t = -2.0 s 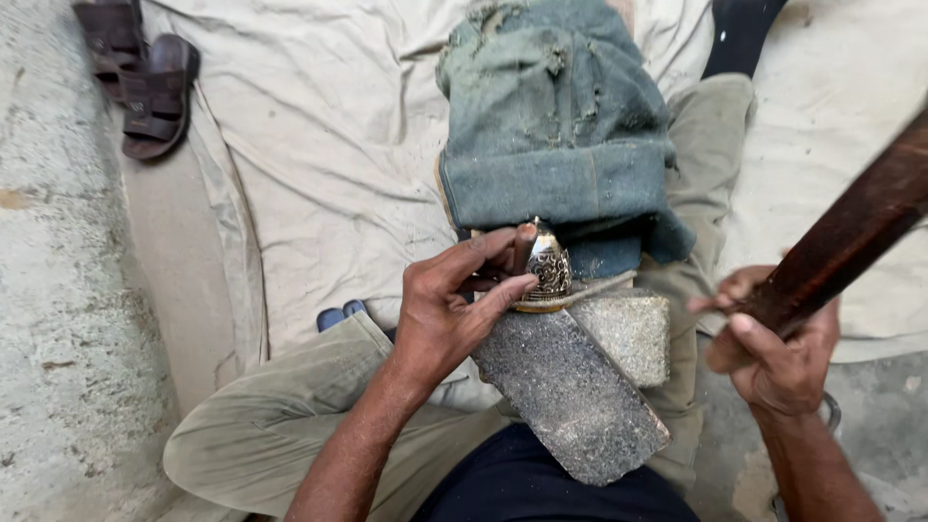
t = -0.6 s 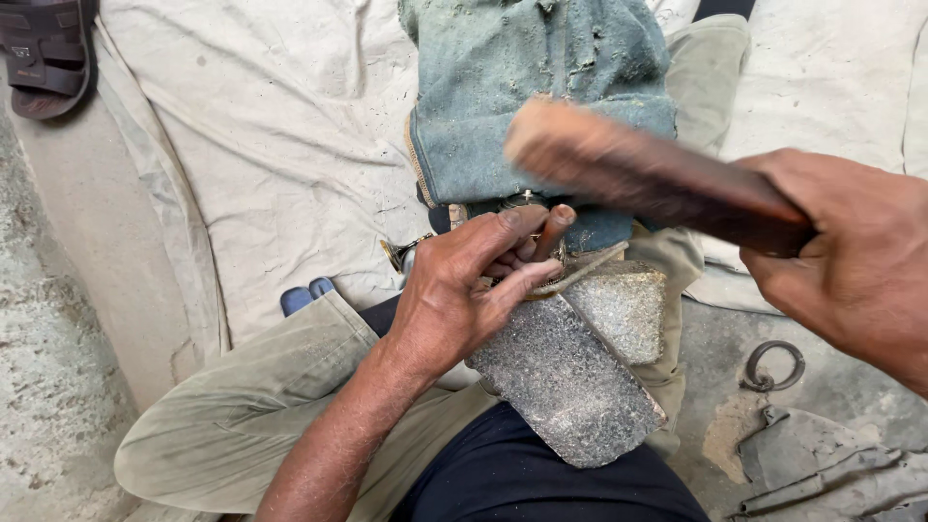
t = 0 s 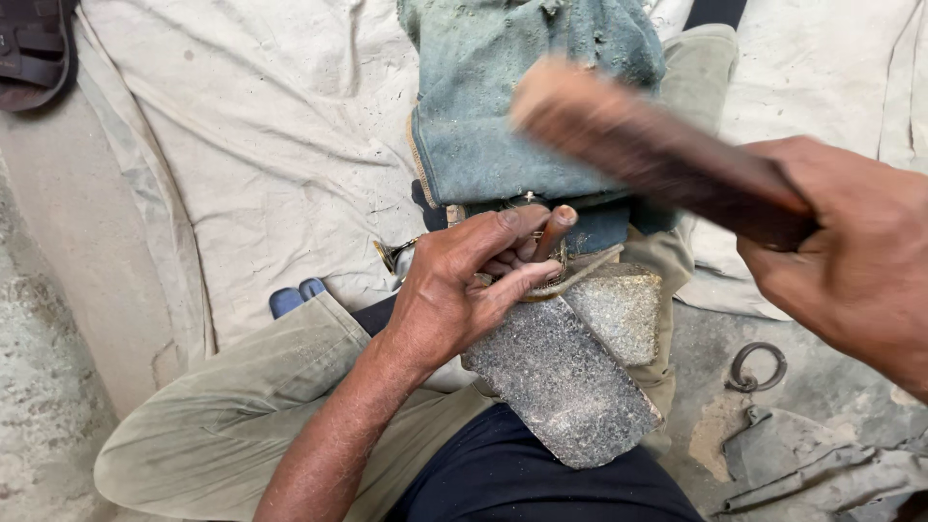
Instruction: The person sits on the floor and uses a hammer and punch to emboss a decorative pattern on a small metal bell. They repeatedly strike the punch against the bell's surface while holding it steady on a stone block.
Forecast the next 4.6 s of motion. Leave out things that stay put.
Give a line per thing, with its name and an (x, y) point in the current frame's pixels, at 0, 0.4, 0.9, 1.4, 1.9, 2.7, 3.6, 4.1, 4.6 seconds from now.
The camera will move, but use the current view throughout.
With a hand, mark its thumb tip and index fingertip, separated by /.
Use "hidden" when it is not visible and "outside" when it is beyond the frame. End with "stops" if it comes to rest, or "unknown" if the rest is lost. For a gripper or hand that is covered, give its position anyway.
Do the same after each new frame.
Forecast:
dark wooden mallet stick: (679, 162) (744, 106) (624, 114) (791, 267) (792, 327) (746, 78) (727, 57) (794, 19) (681, 91)
rusty metal punch: (552, 236) (549, 240) (542, 240) (357, 290) (375, 286) (605, 123) (594, 133) (580, 128) (565, 124)
left hand: (551, 278)/(550, 210) (548, 277)/(546, 213) (546, 280)/(543, 217) (375, 309)/(357, 281) (403, 306)/(374, 258) (601, 175)/(615, 99) (590, 183)/(598, 112) (579, 182)/(589, 102) (565, 176)/(569, 98)
right hand: (733, 223)/(729, 191) (734, 197)/(744, 167) (697, 185)/(708, 144) (686, 292)/(705, 285) (692, 328)/(706, 326) (731, 181)/(738, 144) (752, 154)/(753, 130) (733, 139)/(738, 94) (756, 143)/(755, 117)

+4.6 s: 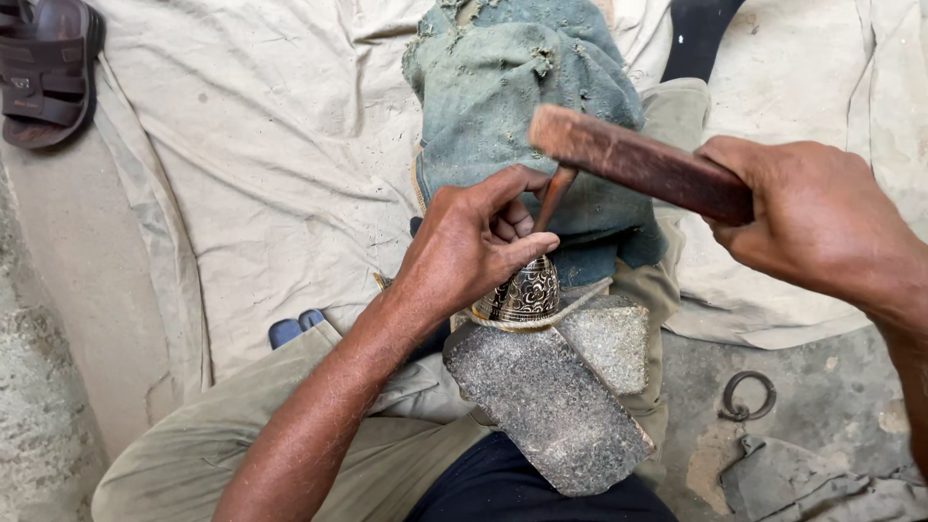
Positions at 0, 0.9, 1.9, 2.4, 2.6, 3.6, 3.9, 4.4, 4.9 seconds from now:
dark wooden mallet stick: (652, 168) (652, 124) (643, 116) (701, 65) (638, 174) (569, 275) (576, 275) (659, 235) (758, 130)
rusty metal punch: (552, 202) (531, 196) (505, 192) (496, 191) (493, 208) (494, 298) (496, 300) (498, 269) (572, 198)
left hand: (553, 245)/(555, 181) (533, 244)/(534, 180) (523, 232)/(522, 164) (519, 233)/(519, 164) (512, 237)/(506, 164) (495, 327)/(493, 287) (498, 319)/(494, 283) (518, 284)/(508, 249) (581, 239)/(569, 190)
right hand: (718, 215)/(716, 193) (706, 197)/(704, 168) (699, 196)/(693, 156) (674, 158)/(676, 97) (724, 228)/(708, 186) (594, 352)/(578, 324) (605, 344)/(579, 315) (631, 306)/(630, 280) (734, 236)/(740, 191)

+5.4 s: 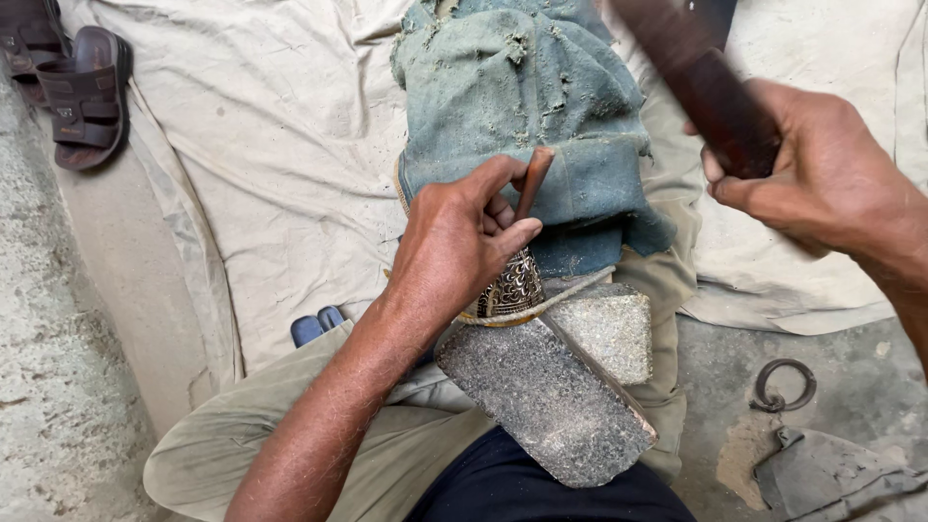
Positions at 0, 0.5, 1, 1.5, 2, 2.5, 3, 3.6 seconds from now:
dark wooden mallet stick: (710, 90) (725, 81) (689, 88) (615, 139) (617, 69) (619, 67) (589, 124) (573, 104)
rusty metal punch: (529, 187) (524, 191) (517, 188) (503, 191) (487, 184) (472, 186) (459, 184) (442, 182)
left hand: (538, 233)/(530, 177) (531, 234)/(524, 174) (525, 232)/(519, 170) (512, 233)/(502, 167) (501, 231)/(489, 166) (487, 228)/(470, 167) (473, 230)/(458, 164) (457, 228)/(443, 166)
right hand: (728, 190)/(715, 156) (722, 198)/(709, 164) (697, 203)/(678, 166) (700, 188)/(690, 153) (666, 167)/(663, 127) (677, 180)/(661, 147) (695, 157)/(675, 130) (658, 157)/(645, 122)

